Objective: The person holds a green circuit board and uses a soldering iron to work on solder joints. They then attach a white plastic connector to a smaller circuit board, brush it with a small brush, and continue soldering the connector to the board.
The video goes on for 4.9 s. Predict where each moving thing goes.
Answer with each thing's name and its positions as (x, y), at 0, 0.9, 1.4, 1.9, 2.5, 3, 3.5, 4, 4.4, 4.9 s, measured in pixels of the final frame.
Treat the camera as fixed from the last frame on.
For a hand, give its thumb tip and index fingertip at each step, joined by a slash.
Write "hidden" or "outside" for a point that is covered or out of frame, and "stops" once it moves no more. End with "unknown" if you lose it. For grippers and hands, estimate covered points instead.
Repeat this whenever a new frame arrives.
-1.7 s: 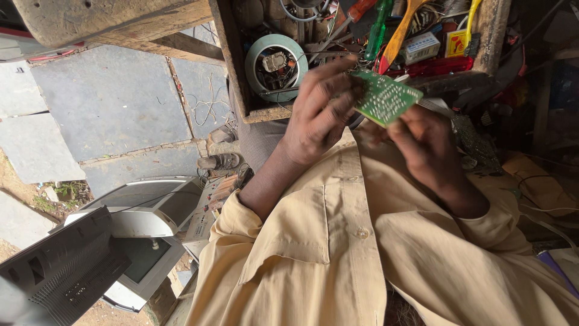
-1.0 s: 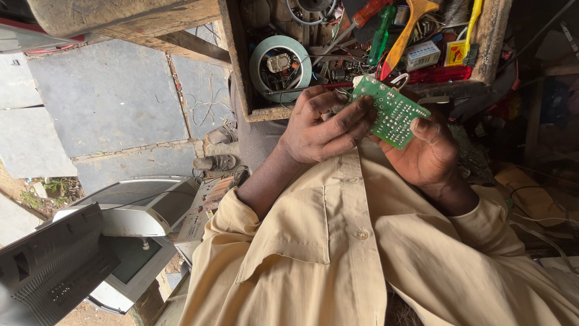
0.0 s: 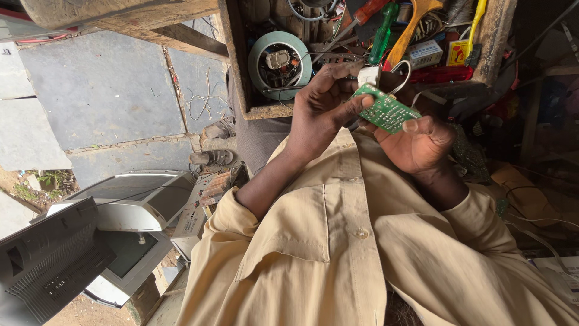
green circuit board with white connector and wires: (385, 109) (374, 126) (332, 101) (327, 93) (326, 91) (327, 93) (327, 93) (326, 98) (326, 91) (324, 83)
small red screwdriver: hidden hidden hidden hidden outside outside outside outside (462, 4) (356, 82)
left hand: (366, 103)/(363, 70) (360, 127)/(363, 90) (321, 90)/(315, 54) (315, 79)/(311, 52) (318, 78)/(313, 55) (319, 81)/(314, 54) (321, 82)/(316, 53) (321, 85)/(316, 58) (318, 79)/(312, 52) (321, 73)/(312, 40)
right hand: (416, 124)/(378, 86) (386, 143)/(386, 108) (420, 82)/(419, 81) outside outside outside outside outside (470, 9)/(474, 2) (361, 86)/(360, 76)

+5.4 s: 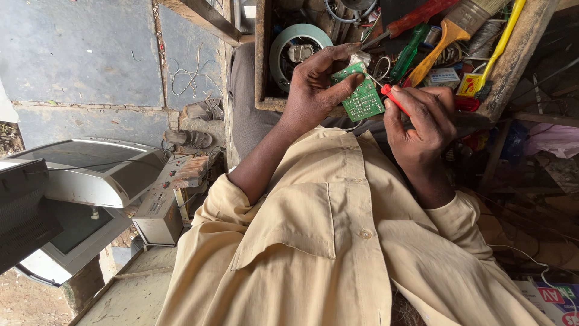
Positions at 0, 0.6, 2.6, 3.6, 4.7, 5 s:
soldering iron with black handle: hidden hidden hidden (446, 119) (454, 107) (457, 101)
right hand: (390, 98)/(394, 87) (393, 98)/(396, 89) outside (442, 138)/(451, 133) (469, 115)/(476, 106) (477, 102)/(473, 102)

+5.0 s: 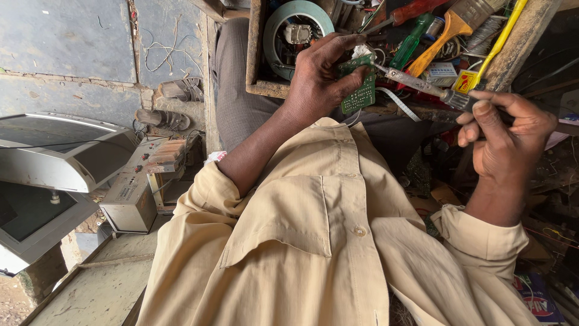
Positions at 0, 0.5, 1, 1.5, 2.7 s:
right hand: (477, 100)/(472, 100) (476, 91)/(476, 92) (475, 91)/(475, 92) (484, 90)/(477, 98) (488, 103)/(481, 109)

